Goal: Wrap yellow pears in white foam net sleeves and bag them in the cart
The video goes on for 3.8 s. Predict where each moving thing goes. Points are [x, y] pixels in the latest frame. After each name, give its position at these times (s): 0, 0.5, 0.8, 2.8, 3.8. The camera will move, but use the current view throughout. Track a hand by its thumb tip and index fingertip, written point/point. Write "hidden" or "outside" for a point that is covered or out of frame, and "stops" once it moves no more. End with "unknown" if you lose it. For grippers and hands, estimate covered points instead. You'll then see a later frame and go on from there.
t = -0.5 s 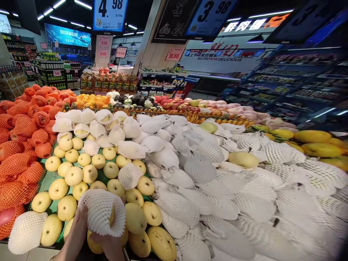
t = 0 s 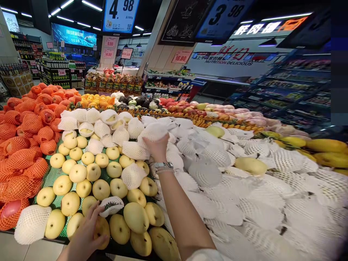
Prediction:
yellow pear: [129, 170] [148, 137] stops
white foam net sleeve: [129, 169] [148, 137] stops
white foam net sleeve: [111, 206] [111, 206] [113, 203] [146, 230] [113, 236]
left hand: [105, 236]/[107, 210] [95, 226]/[96, 209] [103, 211]/[106, 212] [131, 241]/[134, 225] [102, 232]/[110, 217]

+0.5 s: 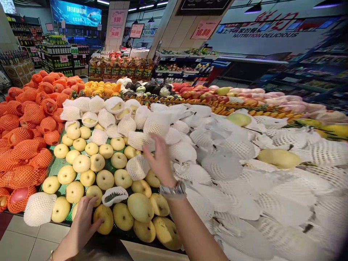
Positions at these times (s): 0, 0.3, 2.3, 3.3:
white foam net sleeve: [115, 196] [116, 193] [151, 225] [115, 227]
left hand: [99, 213]/[100, 198] [107, 200]/[110, 201] [135, 232]/[138, 218] [105, 222]/[112, 208]
right hand: [143, 144]/[147, 133] [118, 210]/[109, 206] unknown

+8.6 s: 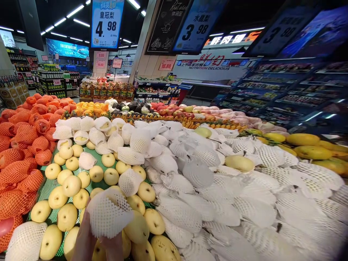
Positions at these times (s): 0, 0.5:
white foam net sleeve: [109, 212] [121, 176]
yellow pear: [109, 209] [121, 176]
left hand: [85, 209]/[92, 197] [86, 178]/[90, 168]
right hand: [100, 240]/[106, 207] [115, 177]/[116, 168]

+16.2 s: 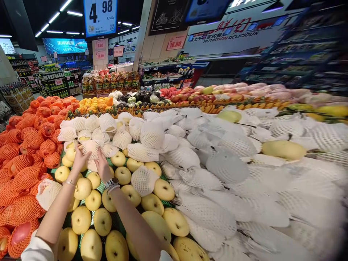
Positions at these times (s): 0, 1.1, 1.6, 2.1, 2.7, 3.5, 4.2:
yellow pear: hidden hidden [129, 151] [129, 149] [128, 153] [128, 146] [163, 181]
long white foam net sleeve: [143, 152] [134, 152] [142, 155] [148, 160] stops
left hand: [92, 150]/[83, 142] [123, 150]/[125, 145] [127, 147]/[120, 133] [128, 139]/[122, 129] [128, 133]/[120, 127] unknown
right hand: [96, 159]/[97, 147] [133, 153]/[129, 145] [140, 161]/[137, 151] [126, 151]/[127, 148] [128, 160]/[124, 144] [127, 151]/[126, 137] [164, 195]/[163, 167]

